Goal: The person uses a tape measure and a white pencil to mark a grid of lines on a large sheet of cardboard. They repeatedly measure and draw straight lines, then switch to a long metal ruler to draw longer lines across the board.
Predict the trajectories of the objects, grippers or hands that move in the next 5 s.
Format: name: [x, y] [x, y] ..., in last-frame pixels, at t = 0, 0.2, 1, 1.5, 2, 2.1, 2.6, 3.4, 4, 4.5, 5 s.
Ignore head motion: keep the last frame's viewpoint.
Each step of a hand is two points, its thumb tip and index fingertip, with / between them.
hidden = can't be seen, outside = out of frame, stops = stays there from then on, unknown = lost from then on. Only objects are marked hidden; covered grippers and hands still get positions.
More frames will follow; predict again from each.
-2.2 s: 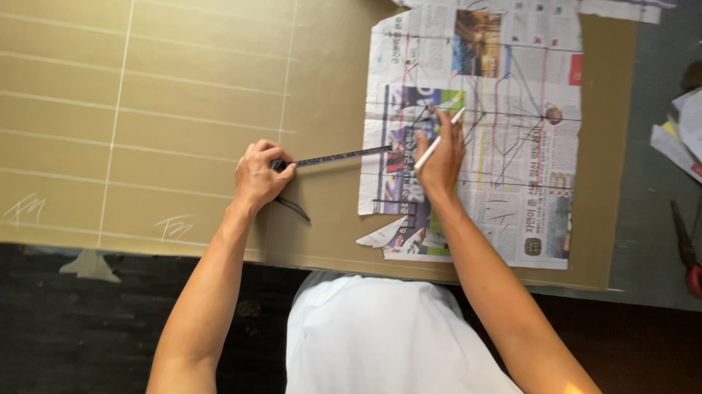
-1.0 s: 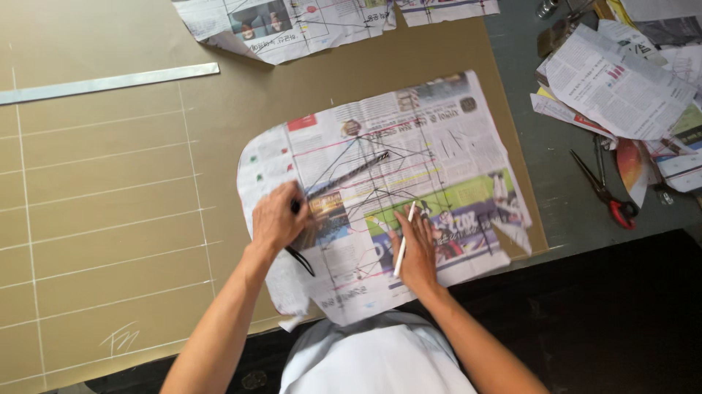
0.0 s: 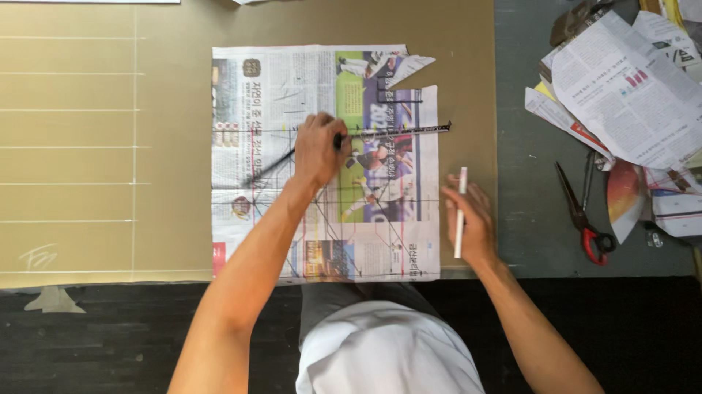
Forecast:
black tape measure with wrist strap: [338, 140] [349, 124] [348, 125] [352, 126] [384, 126] [385, 127] [378, 131] [147, 317] [142, 303] stops
white pencil: [461, 212] [500, 217] [474, 124] [474, 123] [475, 124] [474, 124] [479, 123] [389, 120] [252, 167] [252, 167] [231, 187]
left hand: [346, 139]/[342, 134] [356, 126]/[355, 120] [352, 129]/[351, 124] [355, 130]/[356, 124] [389, 130]/[385, 124] [390, 130]/[385, 124] [389, 133]/[379, 128] [152, 303]/[148, 316] [147, 290]/[142, 302] stops
right hand: [447, 204]/[443, 190] [490, 207]/[489, 192] [455, 118]/[458, 108] [455, 118]/[458, 109] [455, 120]/[458, 109] [454, 120]/[457, 109] [459, 113]/[459, 103] [365, 103]/[360, 94] [230, 166]/[222, 164] [233, 168]/[227, 166] [195, 180]/[191, 178]

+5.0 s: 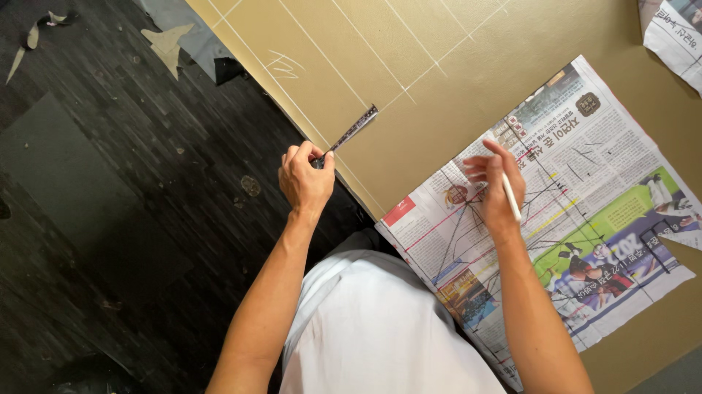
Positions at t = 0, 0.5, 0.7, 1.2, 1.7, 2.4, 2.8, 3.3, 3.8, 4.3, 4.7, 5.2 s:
black tape measure with wrist strap: [318, 162] [318, 160] [316, 161] [317, 163] [319, 167] [318, 165] [321, 164] [319, 165] [319, 186] [439, 355] outside outside
white pencil: [509, 190] [436, 135] [426, 129] [426, 129] [427, 129] [425, 128] [425, 128] [467, 182] [538, 329] [631, 336] outside outside
newspaper pattern piece with green and purple photo: [535, 224] [535, 224] [535, 224] [535, 224] [535, 224] [535, 224] [535, 224] [535, 224] [524, 239] [488, 290] stops
left hand: [331, 155]/[320, 160] [333, 158]/[320, 161] [332, 160]/[320, 162] [333, 162]/[321, 164] [333, 163]/[322, 166] [334, 162]/[322, 166] [334, 161]/[323, 165] [334, 163]/[323, 167] [339, 180]/[327, 182] [459, 352]/[449, 352] outside outside
right hand: [495, 157]/[482, 145] [406, 127]/[403, 119] [395, 125]/[394, 116] [394, 125]/[391, 119] [396, 125]/[392, 119] [399, 126]/[392, 120] [394, 125]/[391, 119] [443, 149]/[440, 127] [522, 307]/[554, 294] [627, 316]/[644, 304] outside/[661, 392] outside

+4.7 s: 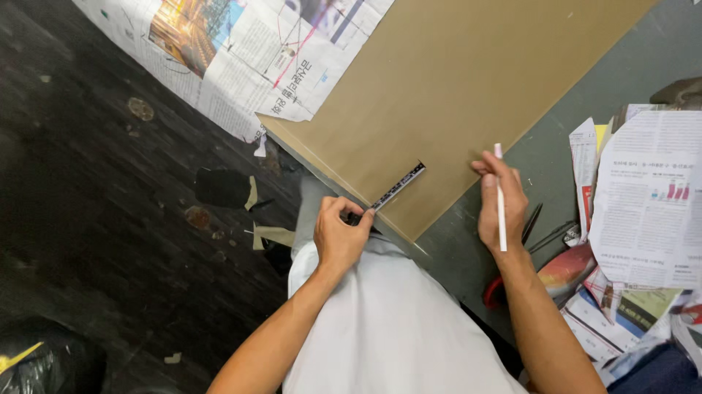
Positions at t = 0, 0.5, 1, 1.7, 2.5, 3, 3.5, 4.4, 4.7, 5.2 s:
black tape measure with wrist strap: [351, 218] [356, 218] [357, 217] [357, 218] [355, 217] [354, 215] [356, 213] [243, 129] [212, 10] outside
white pencil: [500, 197] [501, 193] [492, 183] [482, 182] [483, 181] [480, 179] [478, 174] [393, 131] [354, 39] outside
left hand: [373, 212]/[359, 215] [376, 214]/[363, 215] [377, 212]/[365, 215] [377, 213]/[364, 216] [378, 212]/[364, 214] [377, 209]/[362, 214] [376, 209]/[362, 212] [261, 139]/[246, 133] [227, 21]/[216, 17] outside
right hand: [492, 171]/[490, 152] [469, 175]/[461, 163] [455, 176]/[453, 167] [447, 180]/[443, 171] [446, 180]/[442, 170] [448, 178]/[443, 171] [447, 172]/[444, 167] [346, 126]/[348, 115] [314, 32]/[315, 19] outside

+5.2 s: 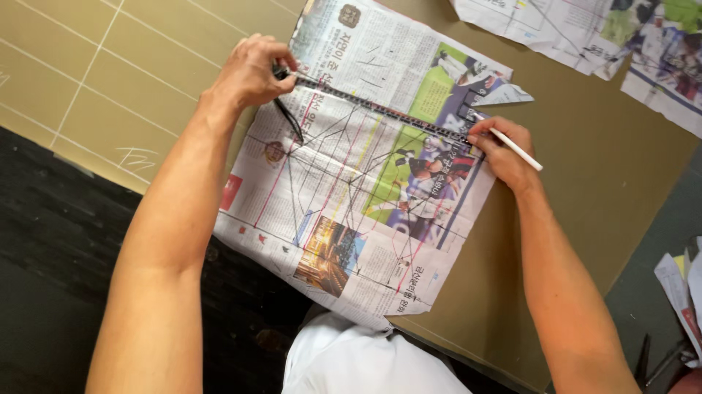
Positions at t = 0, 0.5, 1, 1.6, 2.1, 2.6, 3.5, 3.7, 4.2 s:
black tape measure with wrist strap: [281, 72] [295, 64] [289, 74] [177, 187] [190, 179] [190, 175] [183, 177] stops
white pencil: [508, 141] [508, 147] [508, 156] [511, 285] [530, 279] [485, 262] [247, 120] [245, 118] [243, 117]
newspaper pattern piece with green and purple photo: [367, 159] [367, 159] [367, 159] [445, 217] [451, 209] [430, 203] stops
left hand: [293, 80]/[293, 69] [310, 78]/[302, 70] [303, 83]/[295, 78] [194, 177]/[186, 182] [199, 172]/[193, 181] [200, 169]/[193, 177] [190, 168]/[181, 174] stops
right hand: [475, 139]/[477, 132] [470, 139]/[473, 134] [480, 141]/[487, 129] [482, 269]/[505, 246] [496, 261]/[528, 242] [457, 242]/[479, 217] [218, 125]/[218, 120] [217, 126]/[217, 120] [219, 121]/[217, 119]

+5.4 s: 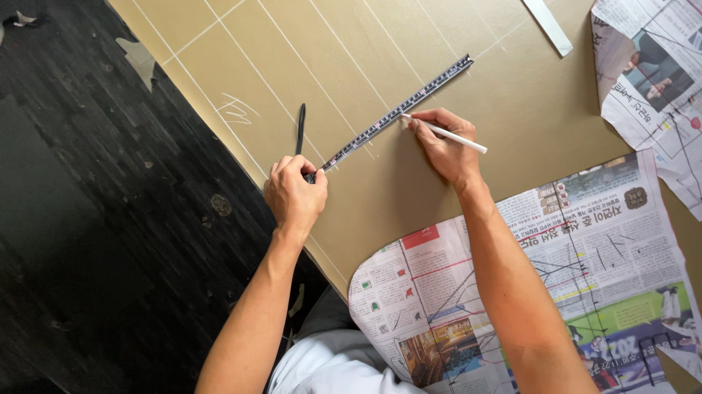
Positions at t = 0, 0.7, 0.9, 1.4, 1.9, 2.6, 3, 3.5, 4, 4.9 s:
black tape measure with wrist strap: [310, 177] [304, 180] [289, 183] [305, 189] [312, 187] [313, 187] [312, 185] [315, 186] [315, 190] [300, 196]
white pencil: [444, 132] [453, 139] [447, 142] [473, 139] [489, 123] [486, 121] [483, 118] [487, 121] [520, 110] [516, 107]
left hand: [321, 172]/[311, 176] [321, 179]/[312, 180] [306, 183]/[297, 186] [319, 186]/[311, 188] [326, 183]/[317, 186] [325, 183]/[317, 186] [327, 183]/[319, 186] [328, 181]/[320, 185] [328, 182]/[320, 186] [314, 194]/[307, 195]
right hand: [417, 122]/[414, 117] [435, 137]/[433, 127] [431, 135]/[427, 130] [451, 127]/[447, 117] [465, 109]/[458, 101] [462, 109]/[454, 105] [464, 111]/[455, 105] [466, 110]/[457, 104] [499, 92]/[492, 88] [494, 98]/[487, 95]

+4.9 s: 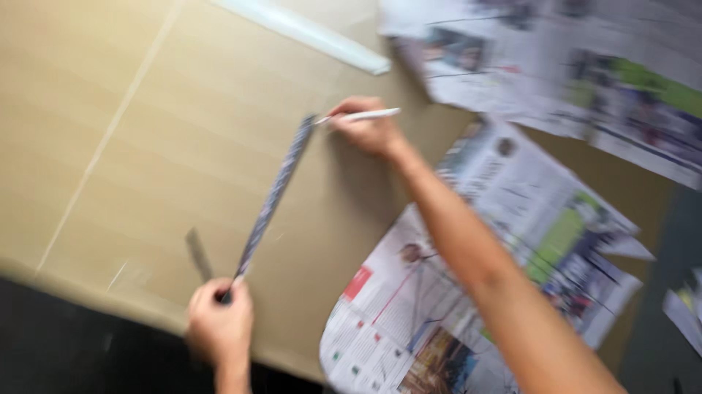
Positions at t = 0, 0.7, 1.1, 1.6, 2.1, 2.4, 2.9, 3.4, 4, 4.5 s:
black tape measure with wrist strap: [224, 295] [205, 280] [363, 386] outside [556, 388] outside stops
white pencil: [359, 116] [571, 358] [524, 306] [652, 322] [625, 316] [626, 317] [633, 309] [656, 231] [659, 234] [656, 227]
newspaper pattern piece with green and purple photo: [477, 274] [496, 306] [483, 287] [562, 377] stops
left hand: [237, 285]/[231, 290] [226, 263]/[218, 271] [377, 371]/[368, 372] [564, 391]/outside [562, 380]/[558, 390] [566, 383]/[562, 393] stops
right hand: [335, 120]/[330, 119] [535, 332]/[552, 305] [512, 292]/[524, 271] [630, 312]/[637, 297] [604, 314]/[607, 305] [607, 312]/[606, 305] [619, 303]/[613, 287] [626, 233]/[617, 227] stops

